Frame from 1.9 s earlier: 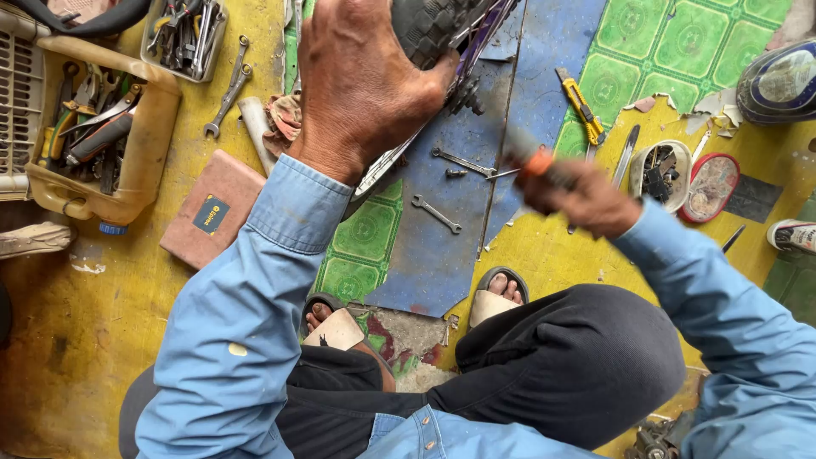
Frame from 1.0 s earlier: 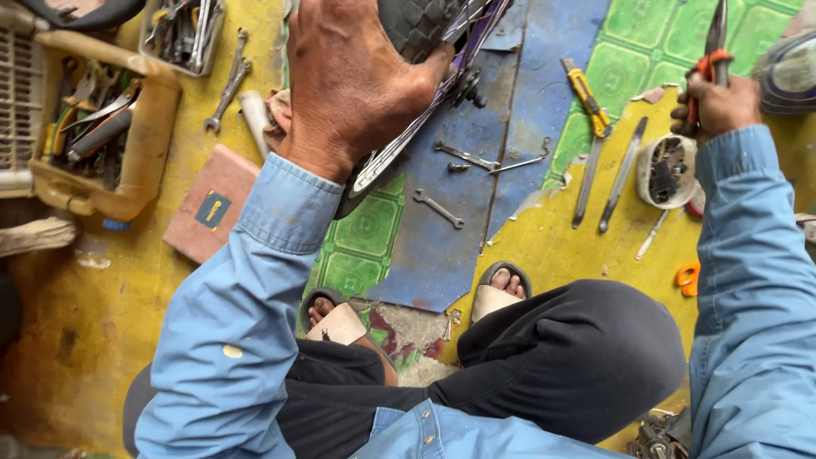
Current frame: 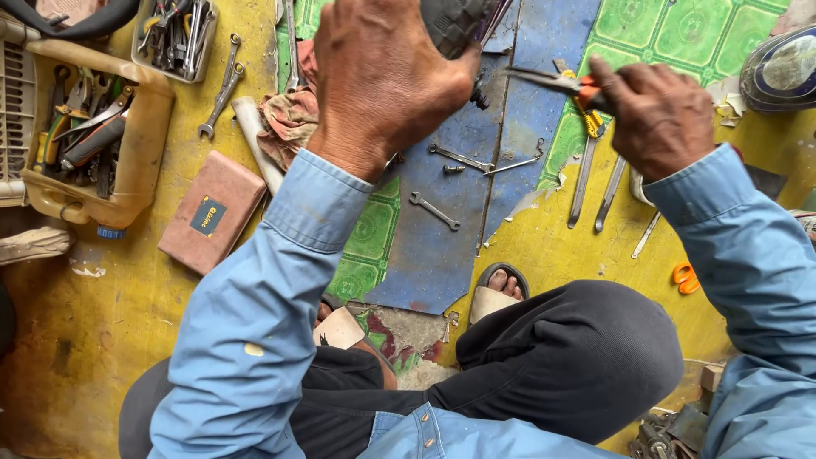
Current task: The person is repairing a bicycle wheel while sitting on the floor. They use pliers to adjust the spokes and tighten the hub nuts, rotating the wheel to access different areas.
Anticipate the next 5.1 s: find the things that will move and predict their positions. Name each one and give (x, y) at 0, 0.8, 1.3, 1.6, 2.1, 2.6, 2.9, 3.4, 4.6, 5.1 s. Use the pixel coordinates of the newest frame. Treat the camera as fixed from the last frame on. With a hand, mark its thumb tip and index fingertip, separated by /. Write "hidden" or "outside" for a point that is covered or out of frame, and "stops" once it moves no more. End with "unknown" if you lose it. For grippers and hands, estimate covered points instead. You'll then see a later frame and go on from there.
bicycle wheel with black knobby tire: (459, 28) (483, 23) (475, 20) (468, 18) (466, 21) (458, 33) (453, 41) (476, 59) (506, 76) (501, 77)
orange-handled needle-nose pliers: (576, 87) (551, 86) (561, 87) (515, 157) (596, 42) (592, 71) (559, 127) (543, 127) (556, 109) (555, 109)
left hand: (481, 38)/outside (498, 39)/outside (492, 38)/outside (489, 24)/(445, 0) (493, 31)/outside unknown
right hand: (608, 98)/(598, 66) (582, 100)/(564, 48) (571, 105)/(570, 66) (543, 173)/(531, 140) (608, 64)/(617, 23) (605, 89)/(597, 73) (567, 145)/(561, 141) (562, 140)/(553, 107) (595, 116)/(559, 80) (588, 115)/(555, 80)

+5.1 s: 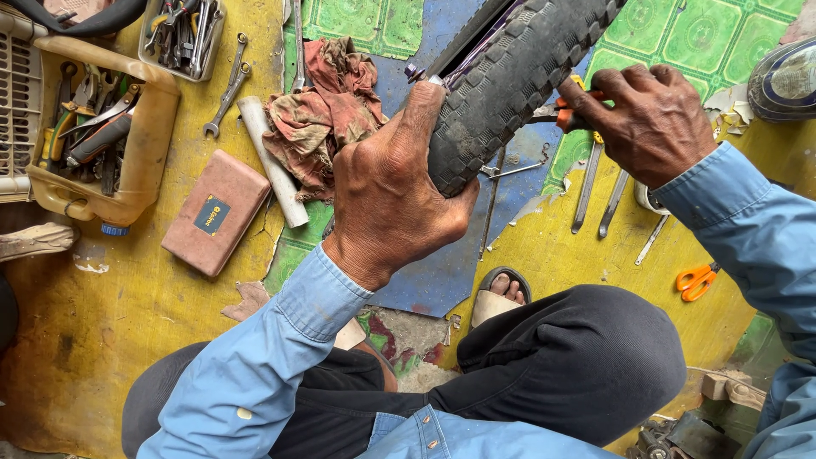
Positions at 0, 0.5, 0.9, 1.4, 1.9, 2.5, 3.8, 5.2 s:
bicycle wheel with black knobby tire: (510, 83) (501, 75) (482, 64) (438, 39) (462, 34) (486, 30) (469, 50) (430, 42)
orange-handled needle-nose pliers: (561, 113) (562, 117) (566, 115) (504, 216) (543, 155) (526, 152) (557, 109) (626, 82)
left hand: (475, 168)/(446, 90) (472, 161)/(441, 95) (457, 147)/(422, 81) (450, 78)/(403, 6) unknown
right hand: (594, 120)/(562, 84) (577, 130)/(579, 107) (579, 125)/(578, 115) (510, 214)/(499, 204) (549, 177)/(532, 179) (532, 168)/(518, 177) (551, 121)/(551, 135) (630, 106)/(628, 111)

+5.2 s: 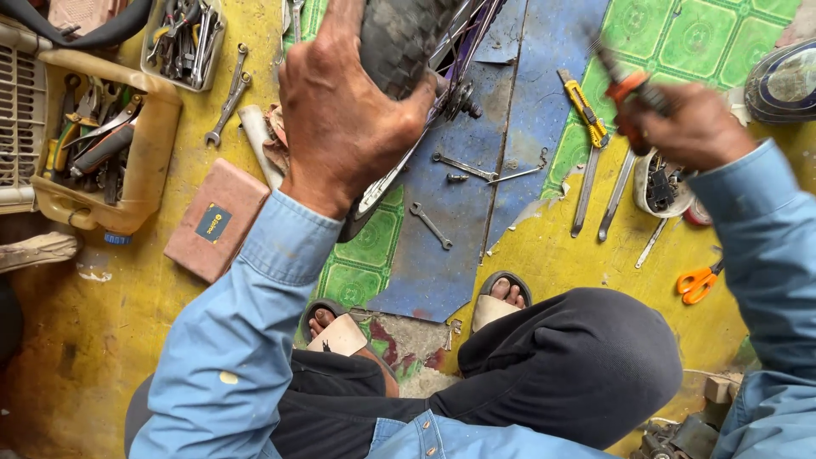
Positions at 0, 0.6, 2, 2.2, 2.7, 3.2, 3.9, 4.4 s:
bicycle wheel with black knobby tire: (427, 51) (459, 58) (462, 59) (462, 60) (457, 59) (461, 65) (442, 47) (435, 49)
orange-handled needle-nose pliers: (624, 85) (553, 112) (550, 107) (549, 106) (557, 101) (538, 110) (535, 146) (548, 131)
left hand: (436, 69)/outside (462, 115)/(418, 40) (470, 111)/(423, 43) (471, 112)/(425, 43) (461, 114)/(415, 39) (468, 113)/(423, 35) (442, 38)/(391, 7) (434, 38)/(382, 3)
right hand: (628, 110)/(627, 114) (575, 122)/(562, 87) (568, 122)/(578, 92) (566, 116)/(584, 97) (569, 114)/(586, 104) (546, 133)/(547, 126) (524, 184)/(519, 182) (531, 140)/(538, 158)

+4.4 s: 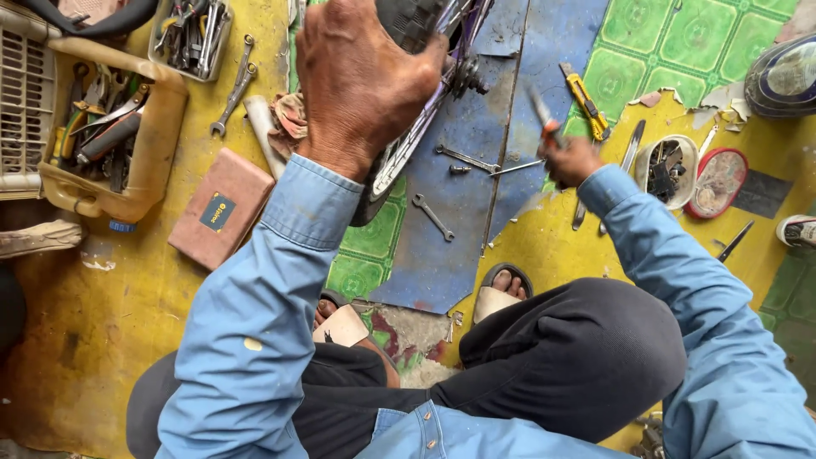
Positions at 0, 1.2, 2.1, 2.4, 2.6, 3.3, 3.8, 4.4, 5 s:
bicycle wheel with black knobby tire: (440, 38) (426, 86) (482, 17) (474, 21) (474, 17) (485, 16) (493, 25) stops
orange-handled needle-nose pliers: (549, 128) (562, 208) hidden hidden hidden (571, 190) stops
left hand: (439, 27)/outside (443, 7)/outside (496, 35)/outside (490, 31)/outside (490, 28)/outside (503, 27)/outside (509, 30)/(468, 7) (502, 33)/(461, 21) (507, 41)/(465, 2)
right hand: (533, 137)/(539, 154) (557, 220)/(566, 217) (462, 114)/(456, 112) (462, 125)/(456, 129) (470, 131)/(467, 137) (529, 53)/(522, 68) (493, 129)/(507, 142) (467, 119)/(469, 106) (482, 81)/(486, 86)

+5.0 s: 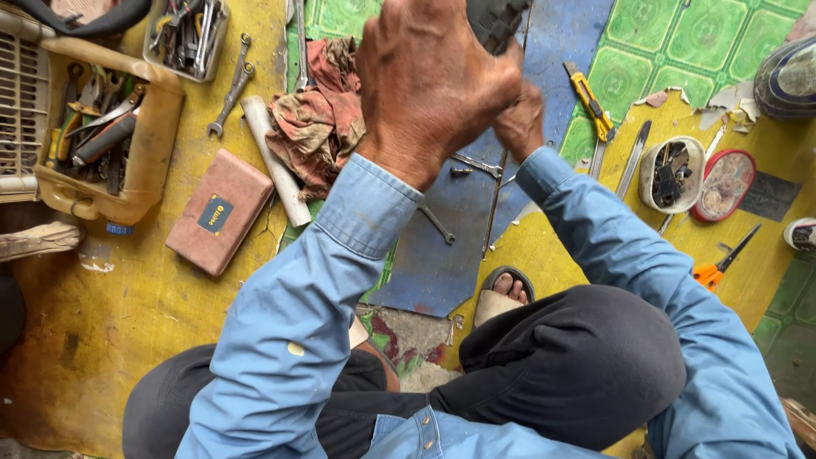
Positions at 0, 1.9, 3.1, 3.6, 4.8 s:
bicycle wheel with black knobby tire: (493, 22) (461, 16) (426, 43) (418, 65) (464, 22)
left hand: (509, 42)/(466, 2) (478, 31)/outside (444, 64)/outside (415, 21)/(370, 7) (476, 3)/(432, 9)
right hand: (484, 80)/(488, 85) (555, 24)/outside (511, 58)/(498, 72) (495, 41)/(489, 55) (560, 25)/(541, 23)

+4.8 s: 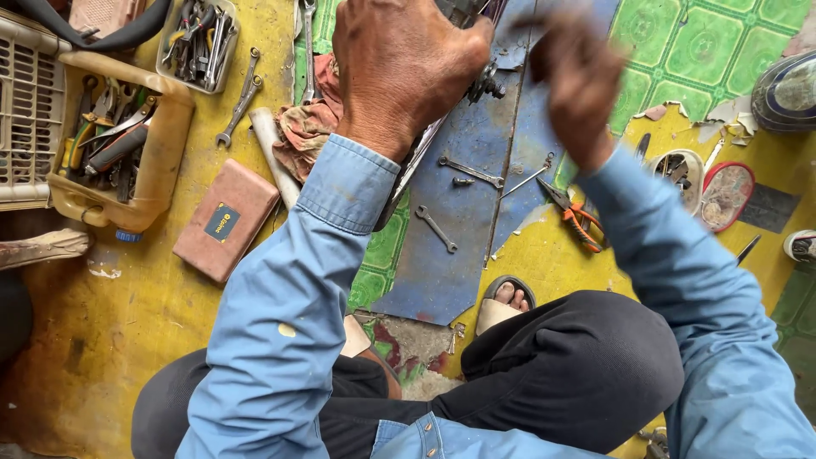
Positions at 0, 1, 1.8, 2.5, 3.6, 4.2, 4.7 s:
bicycle wheel with black knobby tire: (467, 38) (465, 30) (451, 53) (468, 23) (472, 17) (471, 9) (481, 18)
left hand: (478, 20)/(436, 25) (469, 17)/outside (451, 21)/(404, 2) (481, 24)/outside (488, 26)/(443, 18) (487, 14)/outside (496, 26)/(454, 25)
right hand: (560, 41)/(542, 38) (579, 49)/(575, 58) outside/(720, 7) (501, 56)/(498, 38) (511, 34)/(520, 40) (597, 47)/(601, 29) (480, 100)/(471, 101)

